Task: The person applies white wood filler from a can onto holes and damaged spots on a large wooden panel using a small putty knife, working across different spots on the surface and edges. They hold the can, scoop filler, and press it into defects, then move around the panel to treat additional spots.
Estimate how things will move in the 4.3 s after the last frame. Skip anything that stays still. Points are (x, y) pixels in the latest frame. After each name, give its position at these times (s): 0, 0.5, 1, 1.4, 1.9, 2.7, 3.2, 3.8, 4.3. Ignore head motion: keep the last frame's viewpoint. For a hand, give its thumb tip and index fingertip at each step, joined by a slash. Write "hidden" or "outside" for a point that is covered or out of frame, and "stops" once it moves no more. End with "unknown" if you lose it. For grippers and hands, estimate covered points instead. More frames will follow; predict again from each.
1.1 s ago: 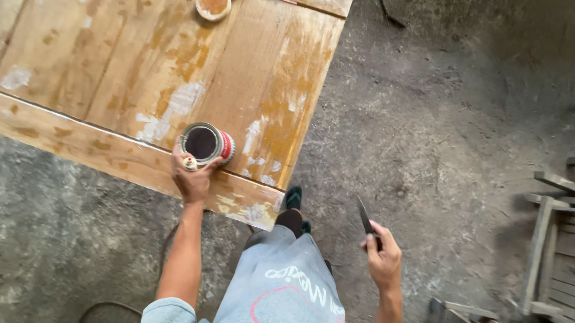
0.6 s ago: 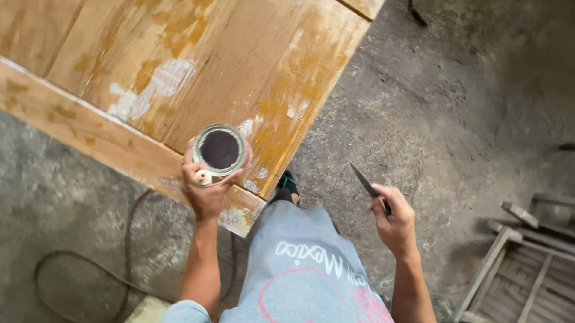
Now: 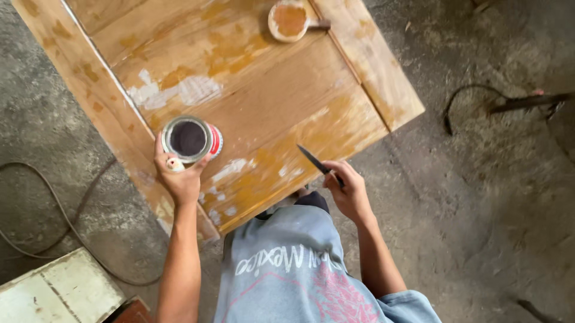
red and white can of wood filler: (192, 140) (186, 140) (186, 140) (186, 140) (186, 140) (187, 154) (195, 167) (186, 164) (189, 163)
small white squeeze tube: (174, 165) (169, 195) (171, 232) (142, 179) (144, 173) (149, 178) stops
black-handled putty knife: (320, 165) (325, 132) (304, 148) (287, 165) (320, 153) (267, 128) (247, 146) (225, 154) (235, 156)
left hand: (210, 154)/(168, 143) (197, 174)/(161, 179) (182, 207)/(169, 216) (154, 160)/(131, 170) (144, 165)/(119, 164) (219, 161)/(161, 156) (224, 175)/(168, 164) (221, 167)/(161, 155) (225, 164)/(172, 153)
right hand: (327, 174)/(323, 164) (336, 138)/(335, 125) (309, 157)/(304, 131) (289, 175)/(283, 152) (318, 170)/(320, 154) (283, 133)/(277, 125) (271, 150)/(257, 143) (251, 157)/(234, 148) (261, 156)/(235, 154)

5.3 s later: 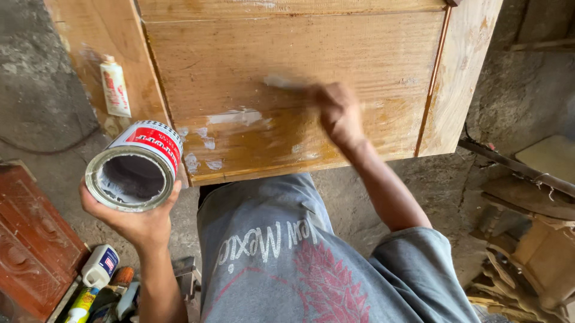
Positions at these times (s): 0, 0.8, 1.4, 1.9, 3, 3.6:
red and white can of wood filler: (137, 165) (136, 180) (127, 189) (138, 185) (133, 179) (143, 161)
black-handled putty knife: (295, 85) (287, 48) (282, 75) (284, 86) (257, 89) hidden
left hand: (180, 184)/(90, 183) (179, 175)/(84, 169) (176, 199)/(96, 210) (185, 205)/(104, 215) (186, 198)/(96, 205) (200, 170)/(125, 155)
right hand: (330, 76)/(323, 86) (297, 62)/(283, 39) (302, 88)/(291, 77) (305, 97)/(293, 88) (280, 90)/(272, 94) (271, 129)/(240, 130)

